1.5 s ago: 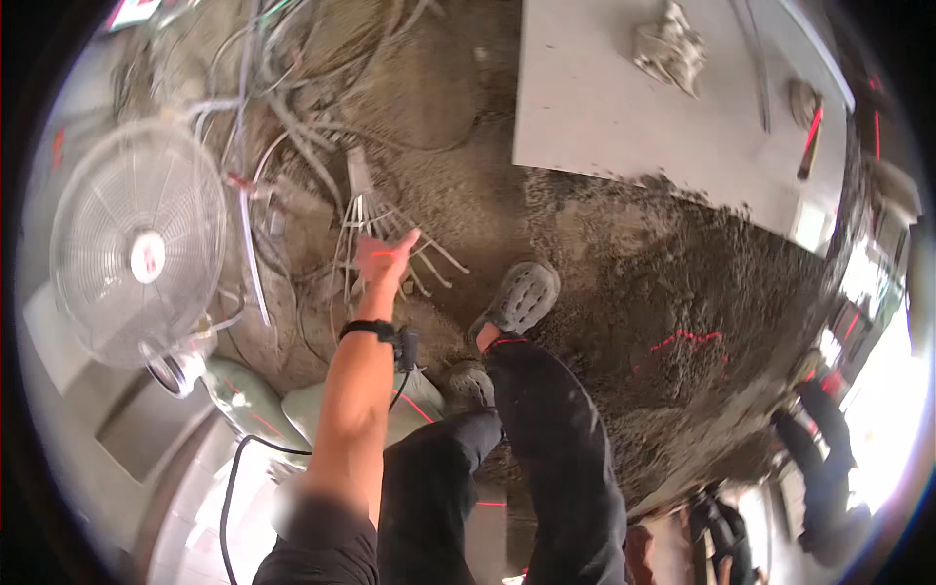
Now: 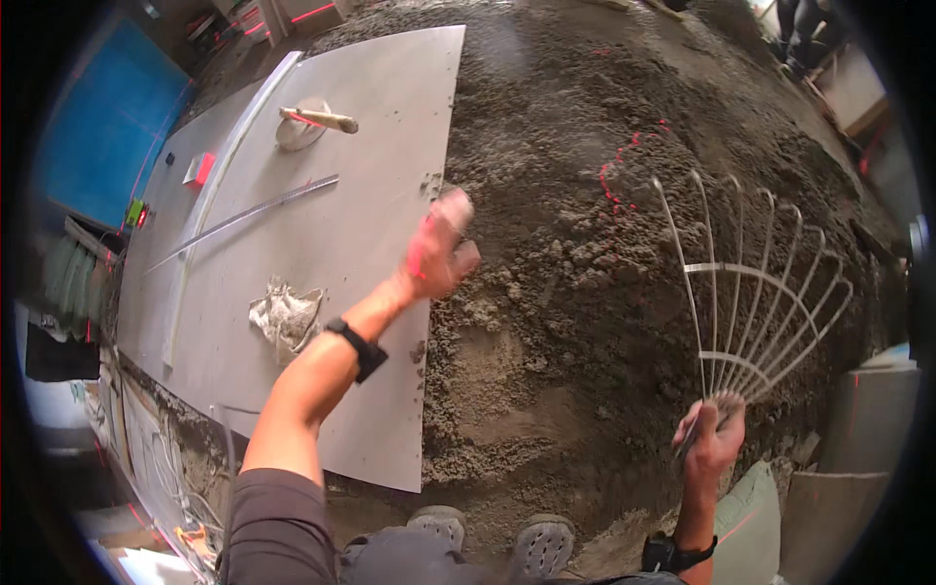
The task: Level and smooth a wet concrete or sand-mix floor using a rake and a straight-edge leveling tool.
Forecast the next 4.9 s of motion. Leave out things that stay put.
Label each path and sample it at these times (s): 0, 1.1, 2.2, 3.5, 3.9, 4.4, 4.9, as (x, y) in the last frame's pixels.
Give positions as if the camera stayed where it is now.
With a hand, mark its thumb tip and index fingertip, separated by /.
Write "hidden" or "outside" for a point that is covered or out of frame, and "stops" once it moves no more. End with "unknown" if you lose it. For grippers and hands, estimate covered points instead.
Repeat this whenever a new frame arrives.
metal fan-shaped hand rake: (746, 319) (680, 334) (614, 385) (610, 445) (649, 386) (636, 479) (737, 208)
left hand: (477, 259)/(464, 204) (497, 320)/(496, 297) (402, 374)/(377, 339) (454, 434)/(452, 394) (422, 420)/(408, 388) (414, 410)/(401, 375) (387, 288)/(367, 260)
right hand: (712, 398)/(711, 402) (662, 386)/(658, 399) (614, 457)/(618, 470) (601, 516)/(613, 518) (637, 470)/(639, 475) (626, 541)/(637, 533) (721, 245)/(721, 278)

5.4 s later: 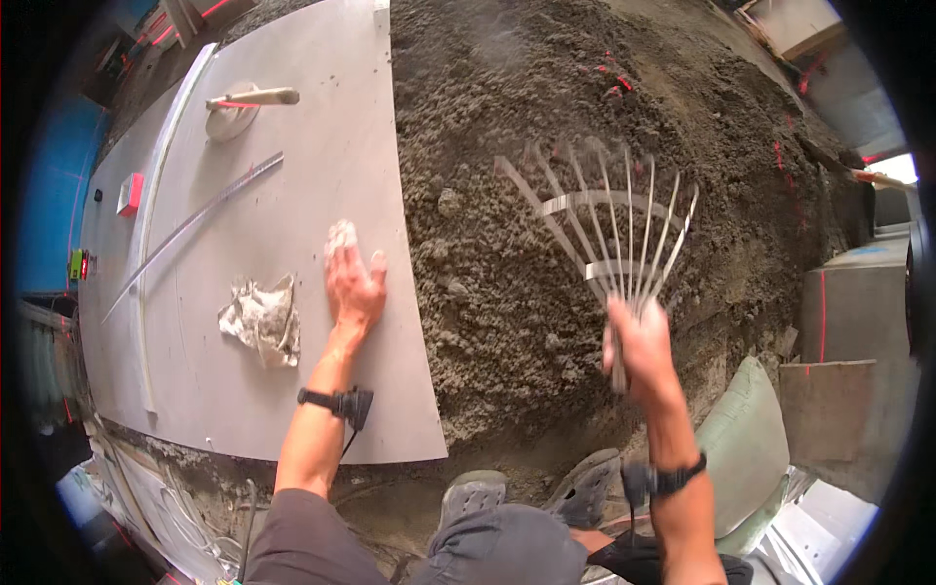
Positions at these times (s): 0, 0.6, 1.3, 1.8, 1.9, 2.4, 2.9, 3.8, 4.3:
metal fan-shaped hand rake: (614, 238) (603, 263) (564, 256) (609, 339) (600, 369) (566, 398) (583, 448) (592, 466) (595, 472)
left hand: (379, 255)/(347, 229) (431, 228)/(422, 192) (412, 223)/(405, 193) (409, 222)/(400, 194) (412, 232)/(400, 202) (446, 328)/(437, 288) (460, 378)/(446, 336) (451, 396)/(435, 353) (473, 409)/(465, 362)
right hand: (610, 300)/(613, 313) (591, 322)/(599, 334) (546, 320)/(562, 331) (590, 387)/(595, 398) (586, 422)/(593, 431) (554, 449)/(570, 456) (564, 497)/(577, 500) (580, 517)/(590, 518) (581, 520)/(593, 522)

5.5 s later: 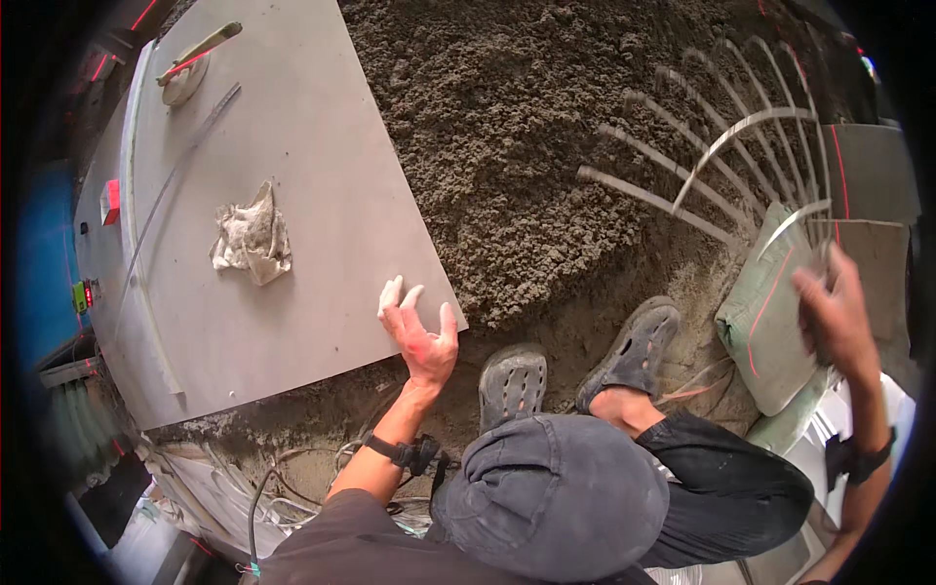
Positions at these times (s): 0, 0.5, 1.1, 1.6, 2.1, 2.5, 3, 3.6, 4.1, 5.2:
metal fan-shaped hand rake: (753, 178) (667, 151) (622, 132) outside (659, 113) (668, 172) (638, 94) (667, 176) (717, 190) (741, 211)
left hand: (429, 310)/(406, 292) (447, 309)/(436, 303) (649, 202)/(662, 134) (592, 13)/outside (671, 178)/(688, 116) (684, 224)/(699, 165) (654, 151)/(672, 101) (678, 232)/(698, 181) (720, 237)/(753, 205) (739, 260)/(765, 228)
right hand: (773, 271)/(784, 272) (695, 223)/(708, 227) (673, 187)/(673, 198) (607, 11)/(610, 31) (711, 184)/(707, 200) (707, 230)/(703, 243) (687, 159)/(683, 168) (701, 248)/(696, 251) (740, 261)/(737, 274) (764, 273)/(760, 290)

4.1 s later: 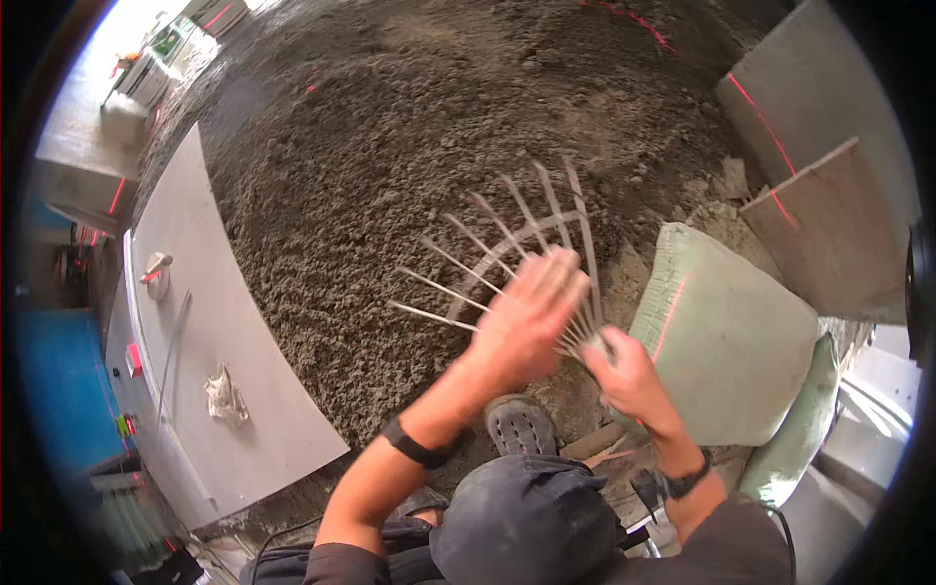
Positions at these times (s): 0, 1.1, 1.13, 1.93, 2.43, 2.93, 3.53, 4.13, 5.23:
metal fan-shaped hand rake: (526, 278) (594, 274) (591, 273) (557, 338) (552, 364) (587, 348) (487, 356) (362, 270) (579, 343)
left hand: (550, 327)/(582, 272) (616, 328)/(641, 276) (618, 325)/(644, 273) (442, 364)/(466, 318) (314, 417)/(289, 395) (383, 438)/(341, 414) (391, 445)/(339, 423) (340, 421)/(314, 404) unknown
right hand: (583, 345)/(596, 355) (644, 337)/(652, 356) (647, 335)/(655, 354) (589, 411)/(591, 418) (576, 420)/(586, 423) (607, 404)/(614, 411) (530, 397)/(541, 395) (394, 308)/(412, 320) (616, 396)/(629, 408)

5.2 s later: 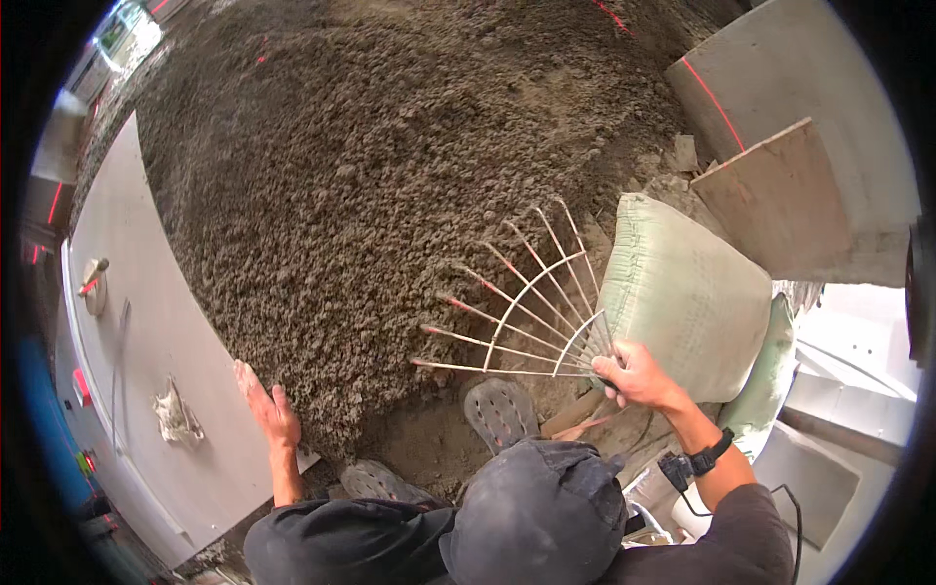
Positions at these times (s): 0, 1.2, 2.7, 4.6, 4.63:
metal fan-shaped hand rake: (548, 314) (432, 160) (218, 77) (227, 161) (227, 154)
right hand: (594, 363)/(606, 374) (495, 203)/(497, 190) (219, 99)/(229, 109) (251, 190)/(266, 197) (252, 182)/(270, 191)

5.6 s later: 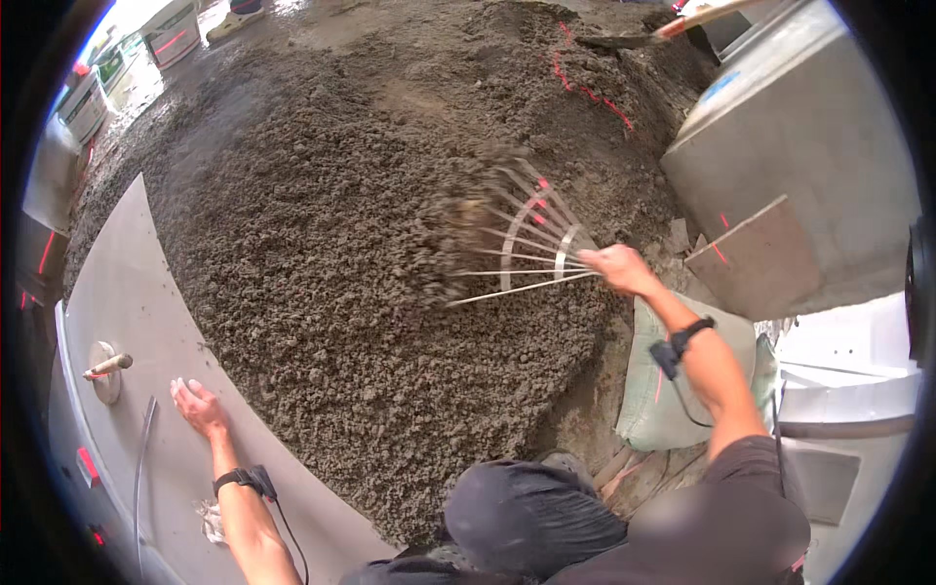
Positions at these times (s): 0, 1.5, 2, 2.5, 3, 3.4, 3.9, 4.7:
metal fan-shaped hand rake: (535, 246) (617, 323) (560, 298) (352, 260) (289, 168) (346, 123) (284, 87) (384, 187)
left hand: (190, 384)/(177, 380) (270, 451)/(245, 438) (300, 433)/(269, 417) outside (364, 208)/(271, 202) (388, 103)/(343, 93) (317, 95)/(293, 71) (421, 159)/(370, 162)
right hand: (576, 257)/(597, 276) (655, 331)/(669, 356) (612, 312)/(628, 331) (480, 230)/(498, 203) (332, 139)/(348, 123) (380, 95)/(382, 90) (329, 66)/(335, 73) (421, 149)/(424, 149)

